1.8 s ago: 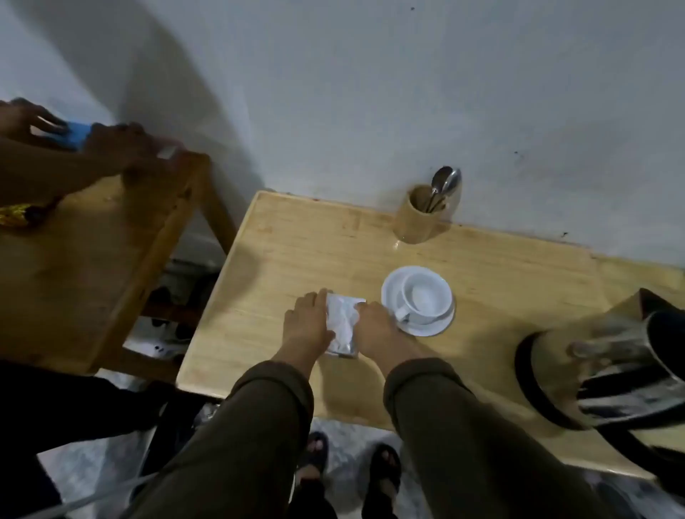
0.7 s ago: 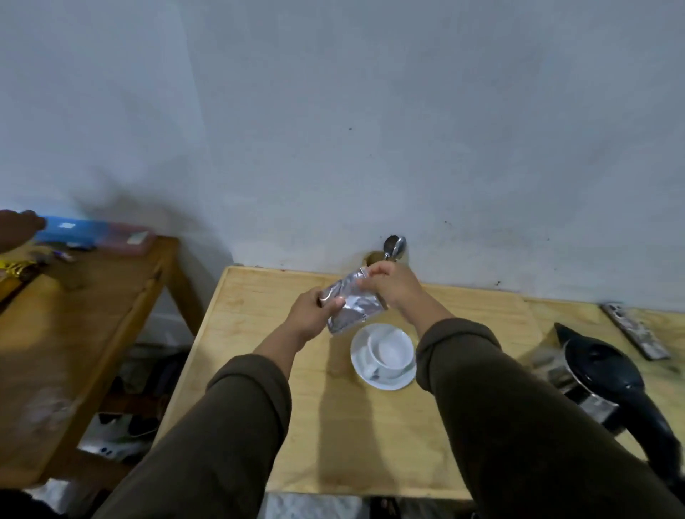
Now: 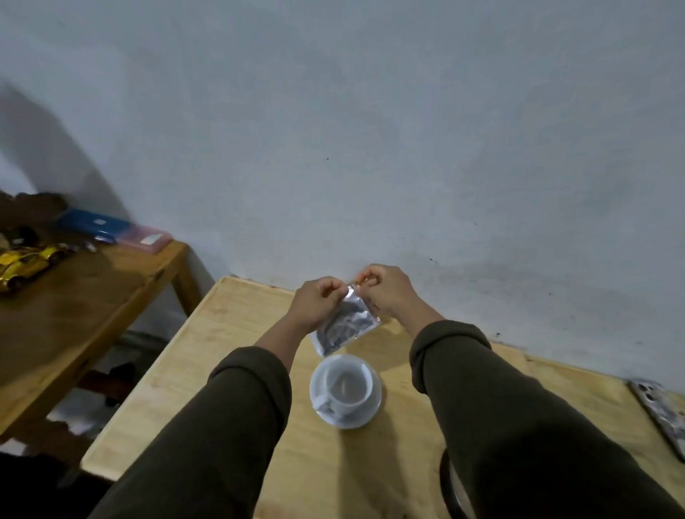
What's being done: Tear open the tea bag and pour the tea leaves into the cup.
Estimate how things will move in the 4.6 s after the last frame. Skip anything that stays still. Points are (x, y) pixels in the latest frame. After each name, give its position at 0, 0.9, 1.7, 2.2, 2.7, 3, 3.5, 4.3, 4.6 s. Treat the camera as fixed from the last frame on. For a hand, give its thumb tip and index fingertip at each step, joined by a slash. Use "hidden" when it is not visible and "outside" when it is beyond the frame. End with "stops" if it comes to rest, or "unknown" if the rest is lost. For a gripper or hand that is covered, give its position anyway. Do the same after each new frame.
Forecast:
silver foil tea sachet: (345, 321) (331, 327) (336, 376) (340, 384) (322, 377) (334, 382) (341, 367) (344, 353) (345, 357)
left hand: (344, 289)/(346, 293) (337, 306)/(343, 316) (353, 348)/(348, 355) (355, 353)/(358, 362) (344, 358)/(340, 367) (345, 356)/(333, 371) (353, 368)/(352, 373) (337, 309)/(338, 343) (343, 314)/(341, 343)
right hand: (362, 289)/(357, 287) (344, 313)/(346, 313) (361, 347)/(357, 346) (359, 356)/(359, 355) (351, 369)/(350, 365) (360, 376)/(355, 372) (354, 379)/(356, 383) (353, 374)/(367, 379) (352, 377)/(366, 382)

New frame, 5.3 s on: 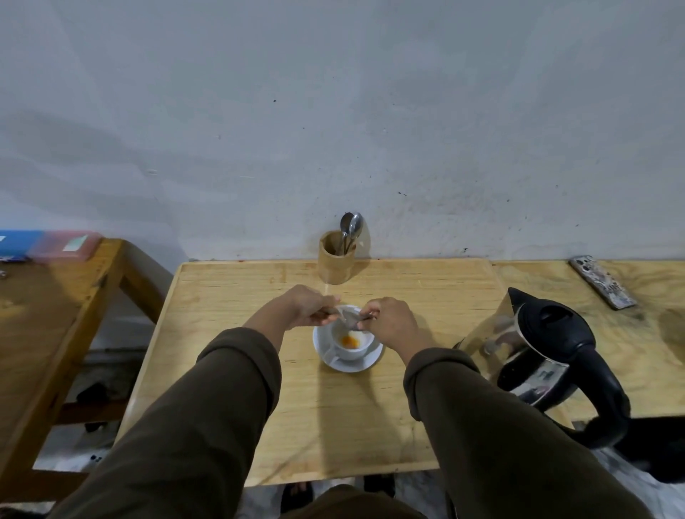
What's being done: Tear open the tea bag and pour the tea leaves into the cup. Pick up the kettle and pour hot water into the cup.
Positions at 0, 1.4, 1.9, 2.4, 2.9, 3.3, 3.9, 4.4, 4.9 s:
silver foil tea sachet: (345, 318) (285, 350) stops
steel electric kettle with black handle: (533, 355) (533, 355) (533, 355) (533, 355) (533, 355) (533, 355) (511, 356) (444, 351) (440, 358)
left hand: (341, 297)/(337, 310) (271, 354)/(275, 353) (272, 357)/(272, 348) (330, 370)/(315, 364) (368, 373)/(355, 367) (366, 379)/(355, 372) (349, 365)/(343, 369) (326, 344)/(319, 350) (338, 351)/(331, 353)
right hand: (359, 325)/(358, 317) (295, 341)/(293, 339) (292, 353)/(293, 354) (389, 329)/(378, 315) (515, 355)/(506, 342) (581, 396)/(621, 352) (578, 383)/(584, 375) (505, 345)/(502, 333) (473, 326)/(468, 311)

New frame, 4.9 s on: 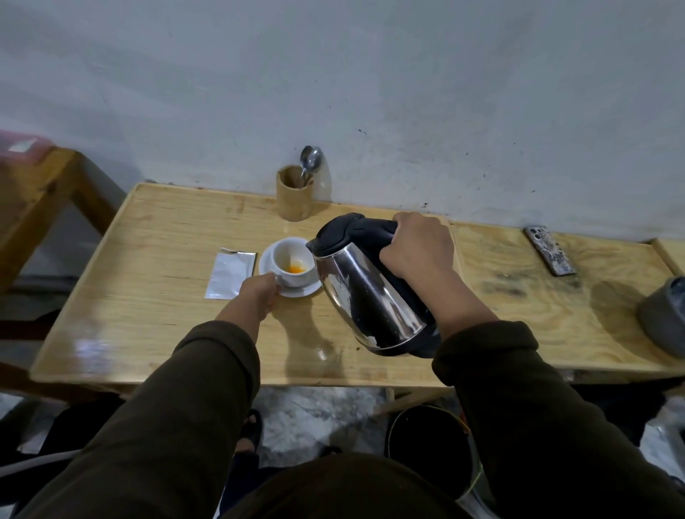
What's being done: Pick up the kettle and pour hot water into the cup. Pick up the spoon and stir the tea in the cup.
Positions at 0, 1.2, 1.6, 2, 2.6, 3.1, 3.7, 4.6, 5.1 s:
steel electric kettle with black handle: (370, 285) (378, 288) (378, 290) (379, 289) (380, 289) (396, 280) (456, 288) (464, 279) (464, 279)
left hand: (281, 276)/(276, 280) (276, 275)/(275, 282) (275, 275)/(275, 281) (275, 276)/(276, 282) (277, 275)/(275, 281) (278, 279)/(259, 281) (291, 290)/(258, 269) (289, 286)/(268, 267) (277, 276)/(270, 271)
right hand: (394, 245)/(393, 233) (390, 236)/(386, 220) (390, 239)/(386, 224) (389, 236)/(385, 221) (394, 236)/(390, 221) (446, 267)/(446, 255) (500, 310)/(507, 299) (466, 310)/(516, 287) (329, 249)/(335, 238)

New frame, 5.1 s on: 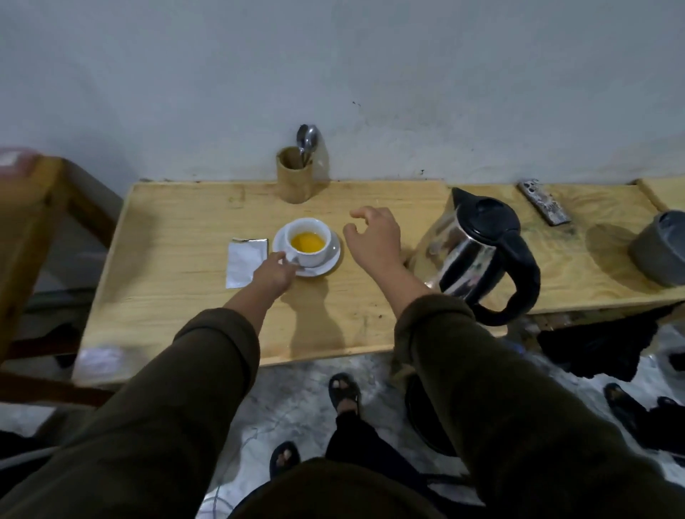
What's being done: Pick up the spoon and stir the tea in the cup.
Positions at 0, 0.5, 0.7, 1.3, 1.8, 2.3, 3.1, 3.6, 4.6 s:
metal spoon: (306, 154) (306, 154) (306, 154) (320, 147) (321, 169) (331, 242) (310, 224) (312, 221) (317, 218)
right hand: (349, 223)/(351, 212) (321, 163)/(323, 169) (302, 154)/(316, 159) (317, 131)/(316, 134) (324, 148)/(320, 152) (324, 244)/(332, 236) (309, 205)/(308, 214) (313, 206)/(307, 212) (318, 205)/(312, 210)

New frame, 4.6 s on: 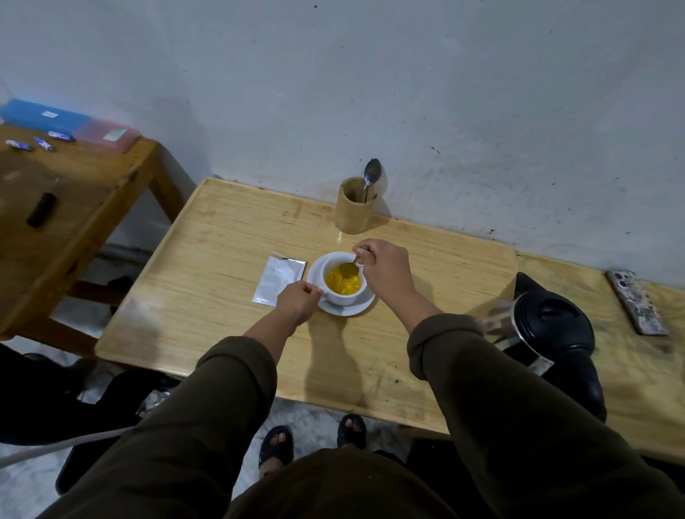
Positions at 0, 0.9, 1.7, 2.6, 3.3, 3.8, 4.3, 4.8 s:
metal spoon: (358, 259) (355, 266) (346, 262) (356, 264) (360, 297) (375, 327) (395, 312) (389, 312)
right hand: (361, 248)/(354, 250) (359, 250)/(353, 257) (348, 251)/(341, 255) (359, 253)/(351, 253) (360, 296)/(360, 308) (380, 361)/(381, 354) (391, 339)/(393, 332) (386, 339)/(387, 335)

